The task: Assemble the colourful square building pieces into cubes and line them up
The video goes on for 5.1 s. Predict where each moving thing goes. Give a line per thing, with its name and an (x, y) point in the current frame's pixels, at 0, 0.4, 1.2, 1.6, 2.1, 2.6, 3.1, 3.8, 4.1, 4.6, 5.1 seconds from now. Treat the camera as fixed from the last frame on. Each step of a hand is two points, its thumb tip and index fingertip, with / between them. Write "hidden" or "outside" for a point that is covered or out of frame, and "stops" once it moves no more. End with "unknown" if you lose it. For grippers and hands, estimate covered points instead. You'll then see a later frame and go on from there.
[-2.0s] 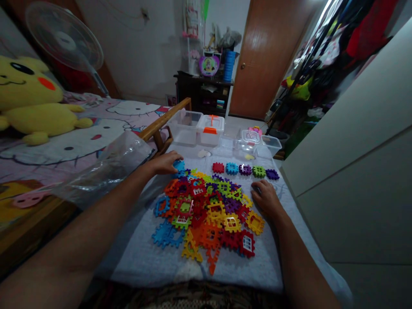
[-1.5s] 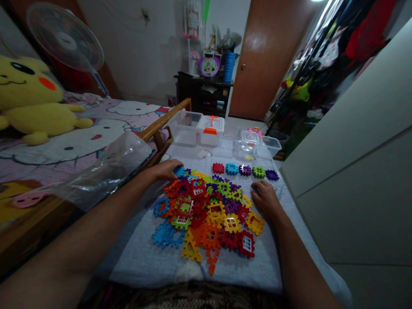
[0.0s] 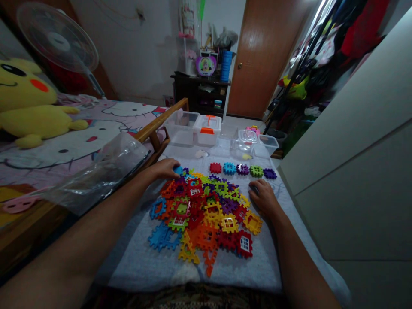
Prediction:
light blue square piece: (178, 171) (205, 158) (234, 167) stops
left hand: (178, 177)/(180, 171) (206, 165)/(207, 154) (232, 176)/(234, 163) (229, 176)/(234, 163) (229, 176)/(235, 157) (214, 174)/(219, 163) (214, 171)/(219, 158) (191, 187)/(197, 176) (193, 188)/(199, 175) (195, 184)/(196, 178) (193, 198)/(193, 197)

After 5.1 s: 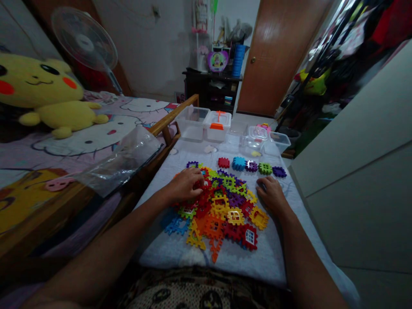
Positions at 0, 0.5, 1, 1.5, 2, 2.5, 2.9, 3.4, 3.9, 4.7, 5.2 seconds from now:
red square piece with white window: (204, 182) (201, 173) (204, 172) (204, 172) (204, 173) (209, 164) (225, 161) stops
left hand: (201, 189)/(201, 189) (201, 176)/(200, 175) (202, 178)/(200, 176) (203, 179)/(205, 166) (203, 181)/(206, 166) (207, 171)/(213, 158) (222, 166)/(227, 154) (222, 169)/(228, 157) (223, 169)/(228, 160) (185, 180)/(188, 169) (188, 187)/(194, 171)

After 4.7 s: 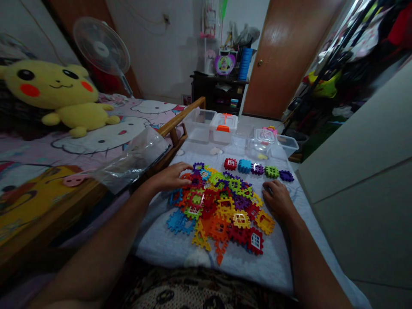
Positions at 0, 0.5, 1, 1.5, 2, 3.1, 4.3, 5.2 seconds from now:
red square frame piece: (193, 179) (195, 179) (206, 170) hidden hidden (213, 176) (213, 176) (234, 160)
left hand: (191, 181)/(194, 170) (194, 188)/(201, 172) (206, 172)/(209, 172) (219, 192)/(220, 185) (220, 193)/(226, 185) (211, 184)/(217, 173) (209, 182)/(217, 174) (231, 166)/(235, 156)

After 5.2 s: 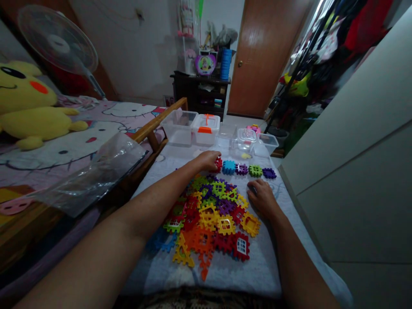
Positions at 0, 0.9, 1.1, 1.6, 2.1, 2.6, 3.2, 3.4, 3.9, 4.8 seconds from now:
dark purple square frame piece: hidden hidden hidden hidden hidden hidden (240, 195) (240, 194) (241, 192) (231, 192)
left hand: (215, 169)/(219, 158) (212, 170)/(219, 153) (196, 173)/(201, 161) (182, 181)/(181, 174) (172, 174)/(173, 174) (173, 176)/(174, 174) (175, 177)/(175, 175) (175, 177)/(174, 175) (175, 178)/(175, 175) (209, 277)/(217, 216)
right hand: (249, 190)/(247, 187) (249, 191)/(247, 187) (249, 191)/(247, 188) (248, 191)/(245, 189) (238, 191)/(233, 188) (218, 195)/(209, 195) (238, 198)/(234, 195) (219, 203)/(217, 195) (218, 198)/(217, 199) (230, 191)/(224, 188)

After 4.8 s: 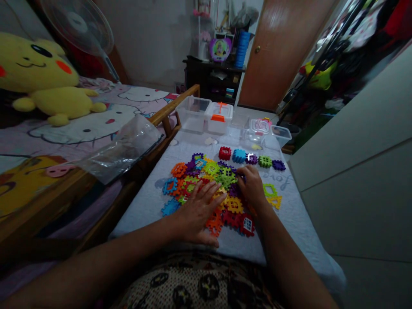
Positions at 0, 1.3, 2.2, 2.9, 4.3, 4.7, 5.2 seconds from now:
dark purple square frame piece: (240, 178) (250, 178) (251, 176) (285, 162) (278, 164) stops
left hand: (217, 245)/(228, 196) (207, 225)/(218, 203) (182, 155)/(183, 156) (181, 158)/(181, 156) stops
right hand: (240, 176)/(235, 174) (249, 183)/(249, 172) (249, 184)/(248, 171) (282, 167)/(282, 156) (279, 172)/(275, 162) (279, 171)/(277, 158) (258, 182)/(255, 176)

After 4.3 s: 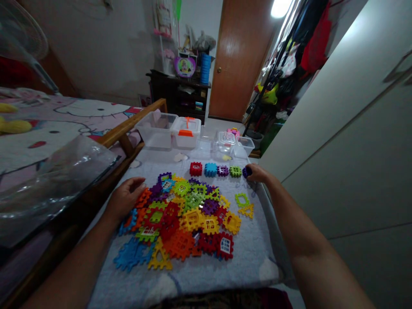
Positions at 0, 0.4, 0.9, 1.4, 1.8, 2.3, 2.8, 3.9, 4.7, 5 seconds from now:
right hand: (249, 179)/(245, 170) (249, 178)/(245, 166) (231, 194)/(228, 189) (226, 198)/(225, 199) (223, 197)/(226, 196) (224, 200)/(224, 196) (224, 200)/(224, 195) (231, 208)/(232, 204) (233, 215)/(232, 208) (236, 213)/(234, 213)

